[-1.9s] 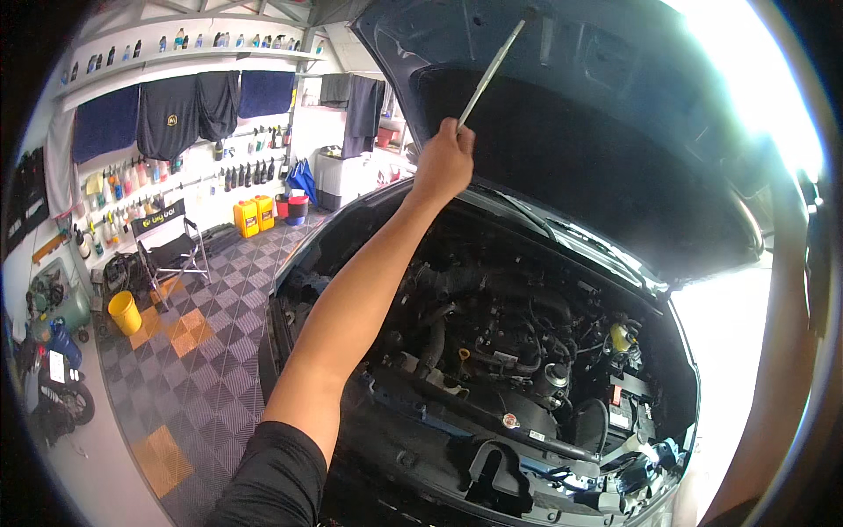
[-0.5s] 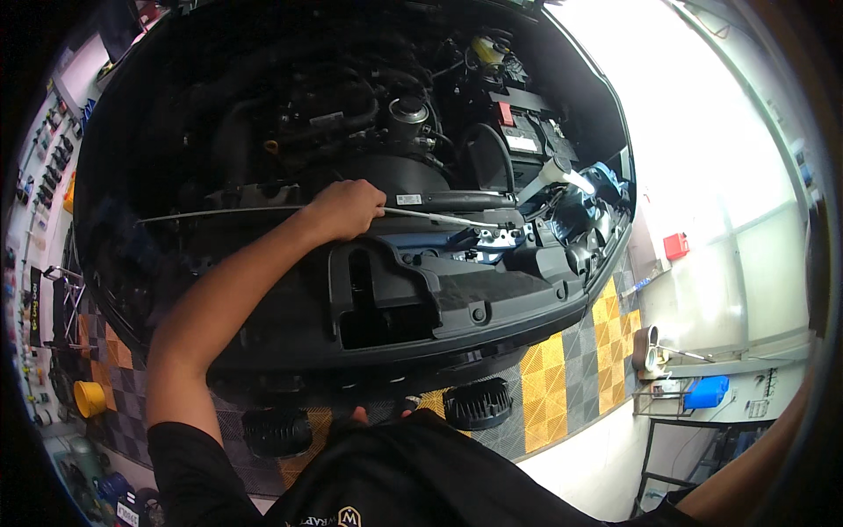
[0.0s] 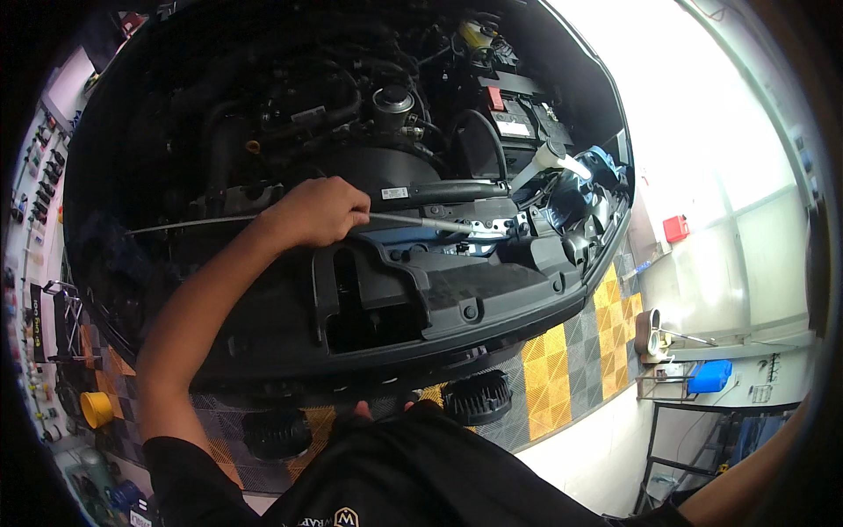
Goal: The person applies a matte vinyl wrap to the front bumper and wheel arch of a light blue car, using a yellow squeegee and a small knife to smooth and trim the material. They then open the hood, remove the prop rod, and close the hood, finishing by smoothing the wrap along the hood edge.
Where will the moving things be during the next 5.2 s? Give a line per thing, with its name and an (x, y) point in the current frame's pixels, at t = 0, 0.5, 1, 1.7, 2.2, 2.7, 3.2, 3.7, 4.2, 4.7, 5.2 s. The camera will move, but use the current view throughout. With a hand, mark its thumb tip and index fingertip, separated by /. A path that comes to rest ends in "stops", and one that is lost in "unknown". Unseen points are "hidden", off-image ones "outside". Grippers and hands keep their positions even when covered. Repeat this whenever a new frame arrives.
metal hood prop rod: (300, 215) (313, 229) (319, 221) (267, 279) (267, 279) hidden hidden hidden hidden hidden hidden
light blue car hood: hidden hidden hidden outside (304, 51) (316, 114) (311, 113) (337, 105) (363, 89) stops
left hand: (363, 218)/(357, 217) (415, 254)/(401, 235) (431, 240)/(417, 226) (457, 239)/(428, 228) unknown
right hand: (523, 216)/(532, 177) (551, 191)/(560, 151) (580, 150)/(587, 113) unknown

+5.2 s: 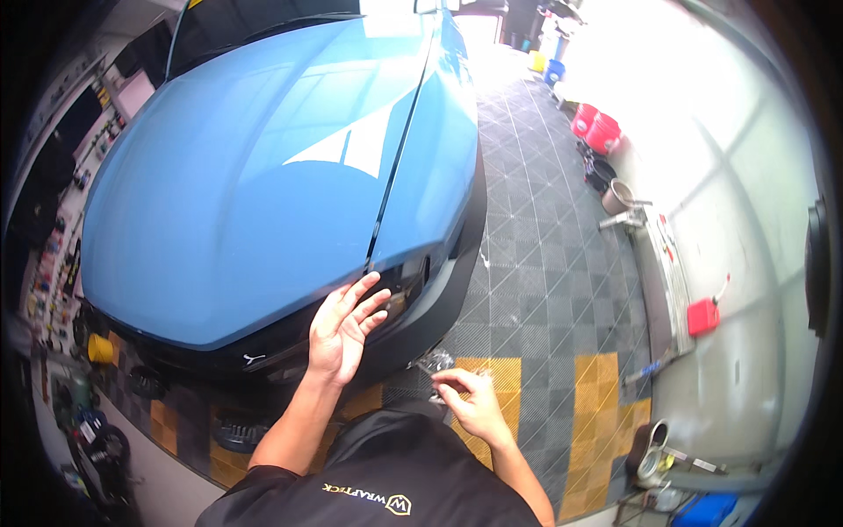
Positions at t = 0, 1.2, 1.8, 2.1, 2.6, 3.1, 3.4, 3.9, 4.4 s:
left hand: (345, 293)/(359, 273) (295, 385)/(287, 385) (297, 449)/(294, 446) (314, 460)/(312, 462) (345, 436)/(340, 441) (352, 303)/(357, 305) (349, 283)/(356, 287) (356, 277)/(363, 277) (388, 245)/(403, 243)
right hand: (441, 388)/(434, 378) (499, 142)/(491, 147) (462, 54)/(456, 57) (446, 29)/(439, 31) (434, 30)/(429, 32) (430, 19)/(421, 19) (429, 24)/(420, 24) (478, 138)/(477, 139) (385, 231)/(374, 228)

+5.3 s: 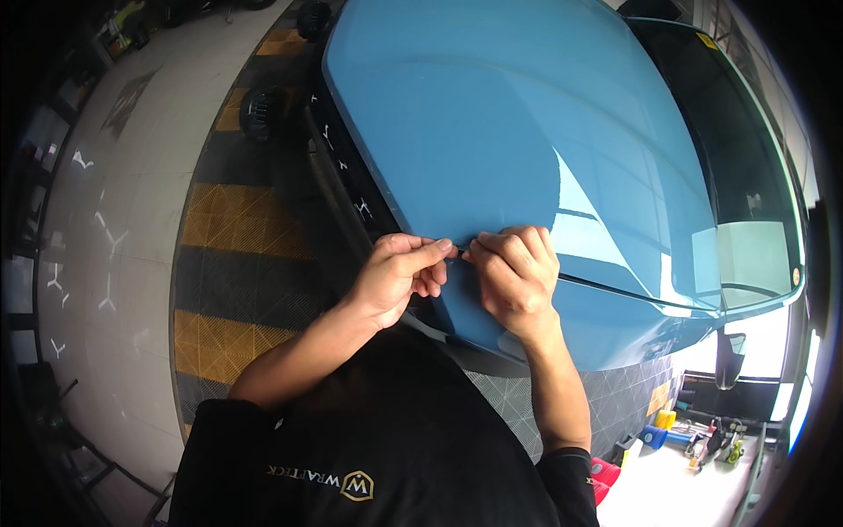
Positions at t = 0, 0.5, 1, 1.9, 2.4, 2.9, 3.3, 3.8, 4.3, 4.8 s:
light blue car hood: (514, 105) (514, 105) (514, 105) (514, 105) (525, 102) (528, 91) (530, 96) (507, 118) (524, 109) (538, 110)
left hand: (445, 239)/(450, 259) (434, 245)/(442, 257) (443, 246)/(449, 261) (429, 229)/(437, 243) (451, 239)/(416, 232) (424, 207)/(408, 209) (404, 210)/(392, 212) (408, 211)/(376, 210) (425, 215)/(399, 214) (427, 199)/(405, 202)
right hand: (476, 255)/(481, 248) (471, 259)/(477, 250) (460, 252)/(450, 220) (478, 232)/(481, 237) (478, 230)/(478, 232) (463, 222)/(462, 226) (453, 219)/(449, 222) (433, 222)/(444, 218) (460, 229)/(465, 226) (459, 210)/(460, 208)

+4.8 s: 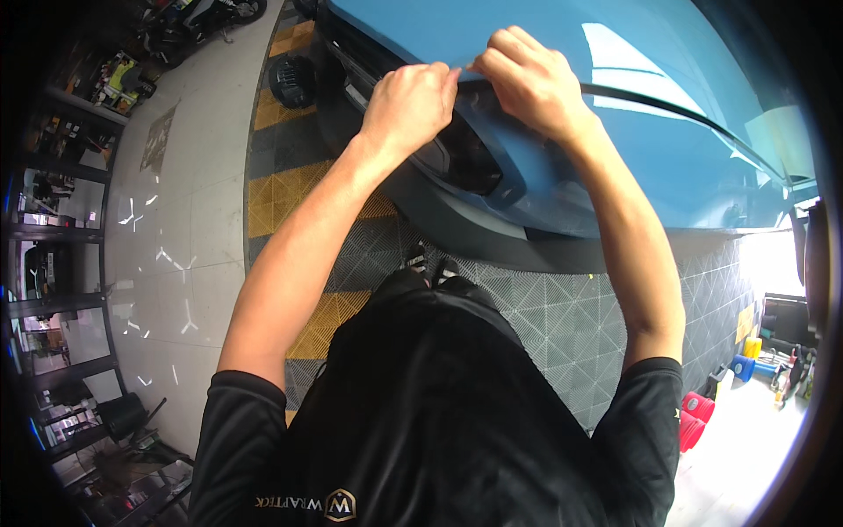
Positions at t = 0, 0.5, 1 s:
light blue car hood: (553, 20) (586, 47) (565, 57)
left hand: (458, 75)/(440, 87) (442, 79)/(426, 96) (432, 80)/(412, 102)
right hand: (489, 72)/(488, 66) (488, 74)/(494, 67) (474, 85)/(484, 70)

